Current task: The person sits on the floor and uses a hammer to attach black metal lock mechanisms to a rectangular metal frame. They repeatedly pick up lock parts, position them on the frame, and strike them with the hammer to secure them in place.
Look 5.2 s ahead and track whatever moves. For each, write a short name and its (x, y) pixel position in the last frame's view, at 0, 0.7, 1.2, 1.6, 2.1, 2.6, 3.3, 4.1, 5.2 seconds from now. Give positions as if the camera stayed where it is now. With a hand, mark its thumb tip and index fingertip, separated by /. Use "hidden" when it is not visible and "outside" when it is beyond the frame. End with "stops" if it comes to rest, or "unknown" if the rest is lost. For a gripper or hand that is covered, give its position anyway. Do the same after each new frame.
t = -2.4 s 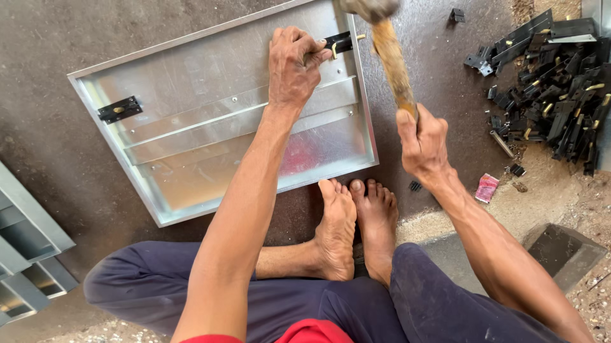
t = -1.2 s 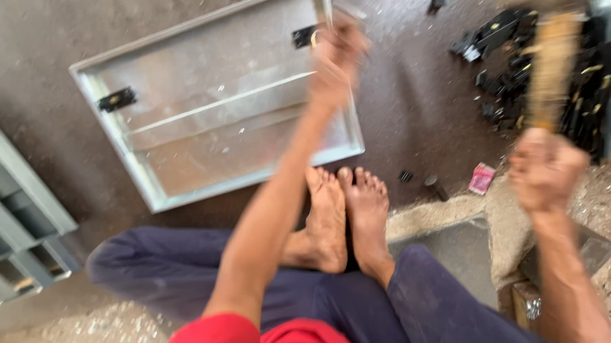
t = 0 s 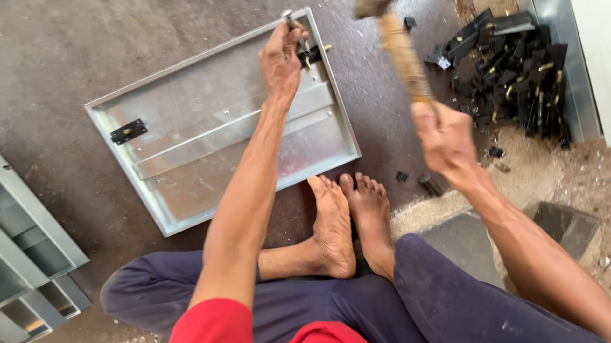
wooden-handled hammer: (401, 52) (442, 105) (429, 105) (405, 123) (523, 54) (523, 41) (424, 153) stops
metal frame with two black locks: (224, 124) (224, 124) (224, 124) (224, 124) (224, 124) (224, 124) (240, 118) (244, 122) (116, 175)
thin steel punch: (294, 26) (455, 70) stops
thick cylindrical steel punch: (430, 184) (410, 180) (379, 124) (301, 34) (308, 29) (308, 21) (389, 56) (473, 93) (473, 93)
left hand: (298, 30)/(301, 28) (406, 188)/(411, 171) (385, 130)/(379, 121) (311, 41)/(308, 19) (308, 37)/(307, 24) (304, 30)/(304, 15) (323, 73)/(314, 53) (302, 142)/(296, 138) (244, 115)/(223, 126)
right hand: (415, 99)/(420, 123) (456, 152)/(457, 176) (440, 154)/(446, 177) (425, 163)/(431, 185) (428, 100)/(418, 118) (404, 84)/(406, 107) (480, 115)/(480, 113) (478, 125)/(481, 123) (306, 77)/(310, 67)

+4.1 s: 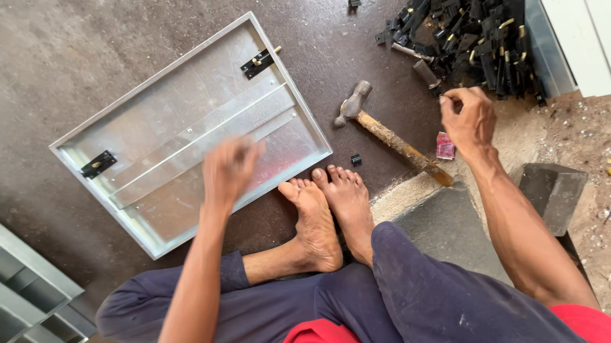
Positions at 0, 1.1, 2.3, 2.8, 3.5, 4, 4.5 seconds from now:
wooden-handled hammer: (387, 136) (387, 136) (293, 90) (301, 83) (295, 76) (309, 50) (295, 60)
metal frame with two black locks: (194, 136) (46, 208) hidden hidden (209, 141) stops
left hand: (256, 147)/(251, 143) (153, 134)/(140, 147) unknown
right hand: (444, 100)/(447, 98) (251, 82)/(253, 71) (327, 136)/(342, 146) (333, 131)/(349, 147) (329, 129)/(346, 146) (335, 122)/(342, 132) (336, 118)/(344, 137)

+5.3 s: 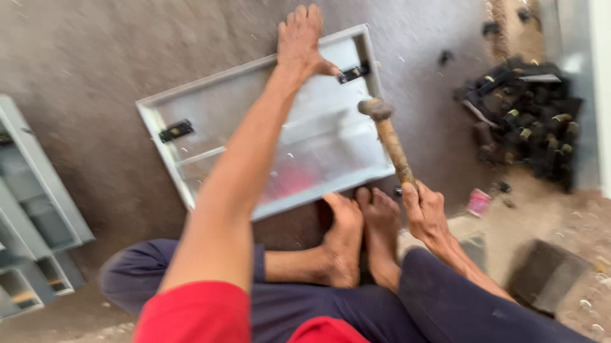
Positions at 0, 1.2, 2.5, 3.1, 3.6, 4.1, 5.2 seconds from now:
wooden-handled hammer: (390, 142) (408, 175) stops
metal frame with two black locks: (272, 129) (7, 179) hidden hidden hidden hidden outside
stack of metal frames: hidden hidden outside outside outside outside (379, 81)
left hand: (335, 76)/(320, 26) outside (356, 31)/outside (367, 54)/(349, 23) (367, 57)/(350, 27) (362, 61)/(346, 31) (319, 80)/(269, 54)
right hand: (407, 189)/(404, 193) (186, 225)/(175, 207) outside unknown

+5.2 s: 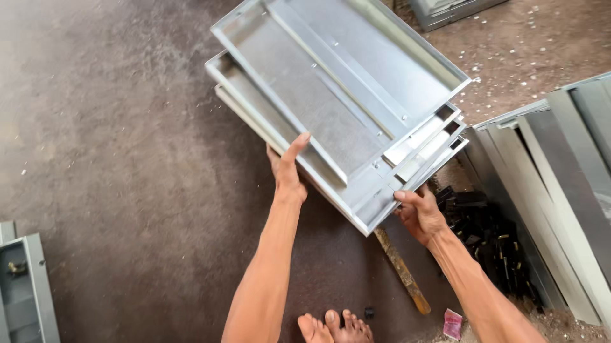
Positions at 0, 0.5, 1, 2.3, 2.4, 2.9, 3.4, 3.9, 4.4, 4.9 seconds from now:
rectangular metal frame: (339, 81) (215, 93) (233, 78) (241, 212) stops
stack of metal frames: (344, 129) (249, 121) (259, 96) hidden hidden hidden hidden hidden hidden hidden
black lock with brass pin: hidden hidden hidden hidden hidden hidden hidden hidden (311, 228) (318, 218)
left hand: (304, 135)/(272, 128) (261, 134)/(250, 152) (215, 119)/(247, 107) (316, 245)/(307, 247) (307, 246)/(299, 247) (333, 242)/(325, 234) (414, 255)/(411, 249) (378, 228)/(373, 215) (305, 234)/(298, 215) (307, 219)/(308, 208)
right hand: (397, 186)/(398, 166) (350, 89)/(360, 66) (288, 102)/(286, 85) (456, 247)/(458, 242) (471, 223)/(472, 217) (480, 182)/(475, 183) (470, 190)/(458, 175) (492, 240)/(489, 234) (491, 235)/(492, 237) (364, 226)/(363, 222)

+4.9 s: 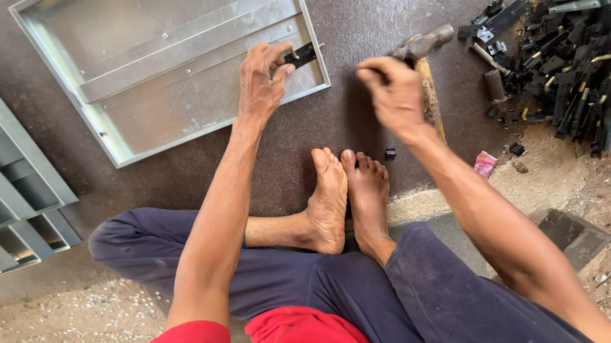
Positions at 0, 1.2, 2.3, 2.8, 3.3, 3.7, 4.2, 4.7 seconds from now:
wooden-handled hammer: (429, 97) (429, 97) (377, 65) (398, 50) (428, 147) (424, 120) (578, 20) (383, 49)
rectangular metal frame: (177, 57) (181, 51) (187, 41) stops
thin steel punch: (490, 59) (490, 59) (490, 59) (490, 59) (497, 60) outside (318, 9) (330, 10)
black lock with brass pin: (299, 57) (323, 33) (326, 34) (328, 34) (322, 33) stops
left hand: (291, 66)/(292, 49) (314, 49)/(309, 37) (318, 39)/(307, 42) (320, 43)/(311, 42) (479, 48)/(491, 45) (352, 2)/outside (318, 16)/(323, 1) (325, 18)/(331, 1)
right hand: (361, 75)/(360, 70) (339, 45)/(351, 48) (379, 106)/(391, 117) (397, 102)/(406, 118) (436, 184)/(443, 196) (437, 171)/(440, 185) (456, 103)/(444, 120) (408, 104)/(416, 122)

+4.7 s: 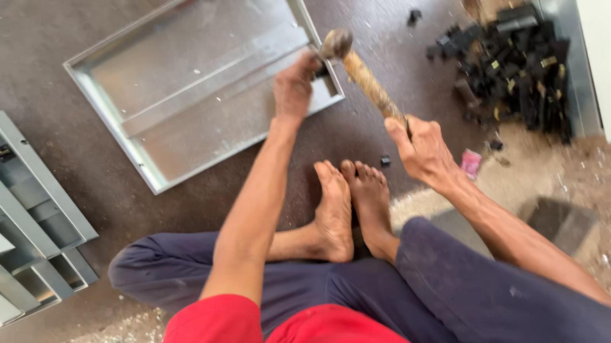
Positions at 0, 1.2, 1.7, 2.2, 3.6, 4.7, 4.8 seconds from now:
wooden-handled hammer: (365, 81) (379, 122) (343, 100) (394, 104) (428, 140) (351, 109) (349, 100)
rectangular metal frame: (205, 81) (205, 81) (205, 81) (205, 81) (177, 105) (193, 108) (188, 109)
thin steel punch: (316, 55) (448, 54) stops
thick cylindrical steel punch: (466, 93) (303, 57) (303, 65) (308, 55) (437, 48) stops
black lock with brass pin: (322, 70) (322, 70) (322, 70) (322, 70) hidden (306, 70) (299, 64)
left hand: (312, 61)/(316, 48) (303, 68)/(304, 49) (304, 66)/(304, 47) (303, 63)/(300, 45) (293, 100)/(274, 106) (294, 126)/(286, 124) (294, 125)/(286, 122)
right hand: (395, 124)/(404, 138) (400, 155)/(406, 173) (369, 134)/(384, 150) (396, 148)/(404, 158) (334, 99)/(334, 92) (374, 150)/(376, 159) (367, 148)/(372, 159)

